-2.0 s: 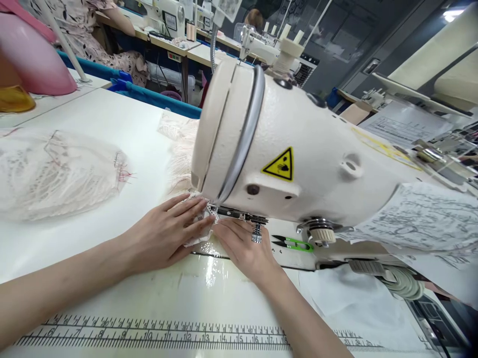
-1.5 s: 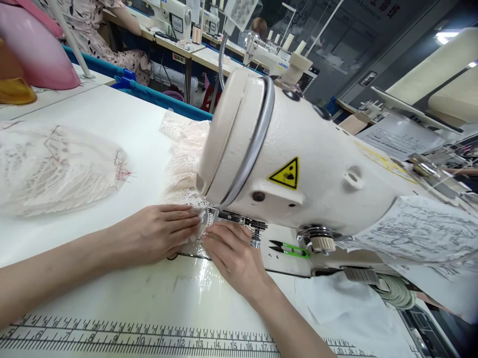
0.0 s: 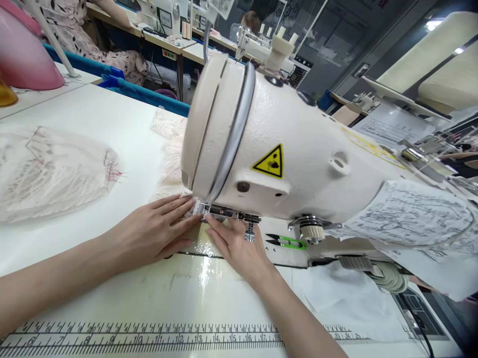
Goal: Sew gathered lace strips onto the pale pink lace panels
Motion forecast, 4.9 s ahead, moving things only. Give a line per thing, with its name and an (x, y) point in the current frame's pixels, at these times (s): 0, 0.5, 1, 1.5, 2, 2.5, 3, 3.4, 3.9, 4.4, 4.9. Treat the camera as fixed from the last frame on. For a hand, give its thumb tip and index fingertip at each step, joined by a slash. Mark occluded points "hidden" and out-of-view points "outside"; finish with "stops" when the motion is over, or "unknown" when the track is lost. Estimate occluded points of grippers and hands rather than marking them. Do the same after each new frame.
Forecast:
pale pink lace panel: (49, 173) (49, 173) (49, 173) (49, 173) (49, 173) (49, 173) (27, 168) (30, 170) (33, 175) (107, 229) (171, 275)
left hand: (192, 239)/(202, 217) (195, 231)/(201, 217) (196, 231)/(204, 217) (198, 235)/(202, 212) (198, 240)/(202, 208) (191, 227)/(193, 207) (74, 172)/(77, 176) (78, 174)/(79, 178) outside unknown
right hand: (208, 232)/(206, 218) (207, 229)/(206, 217) (205, 230)/(205, 220) (201, 234)/(204, 215) (208, 226)/(210, 217) (219, 223)/(220, 219) (223, 220)/(221, 221) (224, 220)/(222, 221) (221, 222)/(218, 219) (225, 215)/(222, 220) (220, 234)/(201, 222)

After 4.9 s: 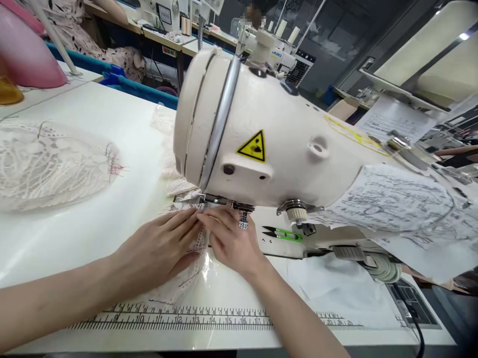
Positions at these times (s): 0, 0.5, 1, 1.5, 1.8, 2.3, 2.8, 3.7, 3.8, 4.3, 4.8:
pale pink lace panel: (172, 261) (177, 247) (176, 245) (175, 241) (180, 231) (183, 226) (185, 220) (182, 212) (181, 211) (177, 208) (175, 205)
left hand: (200, 250)/(209, 220) (198, 246)/(209, 211) (198, 247)/(205, 211) (200, 244)/(205, 208) (185, 270)/(189, 244) (188, 239)/(188, 243) (183, 235)/(193, 237) (186, 236)/(201, 230) (186, 236)/(198, 228) (180, 227)/(190, 224) (178, 221)/(189, 219)
right hand: (218, 224)/(199, 213) (222, 219)/(208, 208) (221, 219)/(208, 206) (223, 221)/(208, 205) (218, 230)/(202, 229) (204, 238)/(201, 244) (205, 235)/(195, 238) (206, 231)/(198, 230) (203, 233)/(194, 234) (198, 226)/(187, 233) (202, 220)/(192, 226)

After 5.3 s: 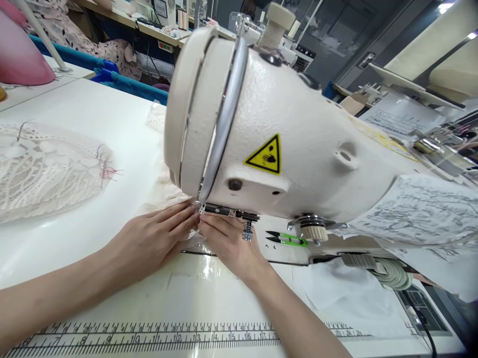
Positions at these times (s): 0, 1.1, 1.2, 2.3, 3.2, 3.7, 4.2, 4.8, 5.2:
pale pink lace panel: (172, 209) (175, 203) (175, 202) (175, 197) (175, 194) (173, 192) (174, 188) stops
left hand: (188, 235)/(199, 216) (178, 231)/(200, 222) (178, 230)/(199, 222) (182, 234)/(202, 217) (192, 230)/(206, 214) (179, 229)/(202, 218) (181, 228)/(201, 214) stops
right hand: (209, 227)/(198, 228) (210, 225)/(200, 224) (208, 226)/(198, 224) (204, 229)/(196, 234) (219, 221)/(211, 223) (212, 224)/(201, 223) (203, 226)/(193, 231) (211, 230)/(196, 231) (213, 232)/(197, 232)

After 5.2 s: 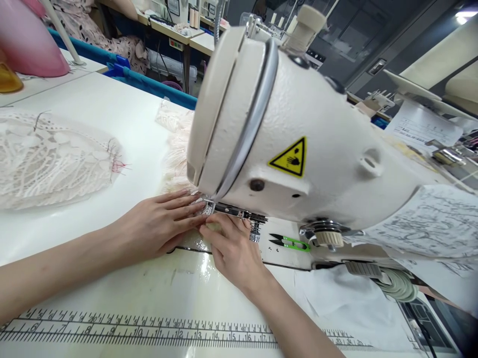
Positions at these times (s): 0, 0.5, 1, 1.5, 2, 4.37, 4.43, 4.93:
pale pink lace panel: (179, 183) (178, 182) (177, 180) (178, 177) (179, 173) (192, 186) stops
pale pink lace panel: (51, 160) (51, 160) (51, 160) (51, 160) (51, 160) (118, 205) (138, 215) (158, 248)
left hand: (188, 228)/(210, 216) (191, 229)/(210, 214) (189, 229)/(209, 212) (196, 231)/(210, 214) (199, 229)/(207, 213) (162, 265)/(187, 234) (168, 272)/(194, 243) (161, 228)/(156, 221)
right hand: (217, 231)/(201, 230) (223, 232)/(205, 226) (220, 228)/(205, 220) (224, 227)/(210, 216) (226, 222)/(213, 213) (226, 214)/(223, 223) (226, 213)/(225, 224) (226, 214)/(222, 209)

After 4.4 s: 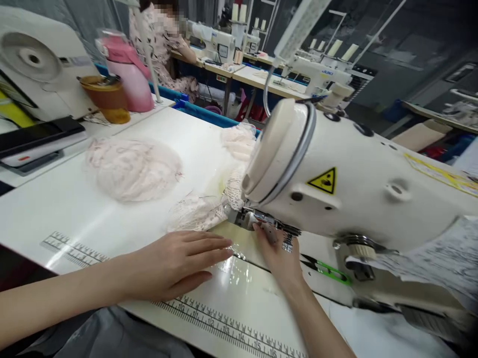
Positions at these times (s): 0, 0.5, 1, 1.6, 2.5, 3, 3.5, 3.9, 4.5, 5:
pale pink lace panel: (196, 212) (206, 243) (201, 306) (215, 257) (216, 245) (219, 228) (228, 226) (232, 224) stops
left hand: (211, 262)/(232, 243) (208, 225)/(203, 220) (230, 234)/(222, 240) (224, 239)/(243, 229) (231, 233)/(242, 221) (204, 280)/(215, 278) (224, 247)/(225, 235) (216, 227)/(225, 239) (217, 234)/(241, 225) (222, 233)/(244, 225)
right hand: (259, 224)/(256, 235) (258, 226)/(254, 220) (260, 225)/(251, 223) (255, 237)/(239, 229) (255, 233)/(243, 226) (259, 240)/(238, 235) (245, 241)/(238, 243) (242, 240)/(235, 231) (241, 240)/(232, 239) (245, 239)/(238, 237)

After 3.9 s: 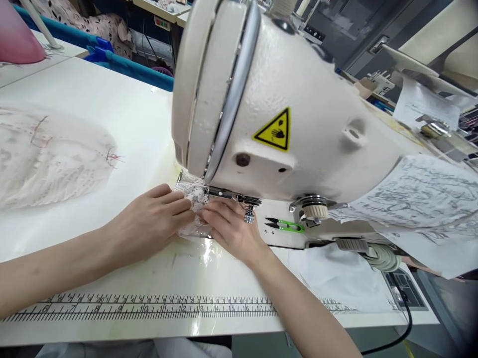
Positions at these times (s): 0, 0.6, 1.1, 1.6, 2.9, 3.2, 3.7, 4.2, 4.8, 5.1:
pale pink lace panel: (188, 207) (187, 207) (188, 206) (186, 203) (184, 196) (185, 196) (189, 193) (187, 190) stops
left hand: (172, 214)/(186, 224) (178, 220)/(204, 204) (183, 218)/(207, 204) (177, 217)/(206, 210) (187, 216)/(201, 200) (188, 218)/(201, 201) (189, 216)/(205, 202) (188, 212)/(205, 205) (181, 208)/(201, 207) (185, 213)/(180, 224)
right hand: (207, 220)/(198, 212) (205, 220)/(196, 221) (210, 218)/(203, 217) (206, 215)/(197, 218) (210, 213)/(200, 212) (213, 212)/(204, 210) (216, 209)/(205, 206) (214, 208)/(203, 204) (208, 209)/(202, 211) (197, 220)/(193, 225)

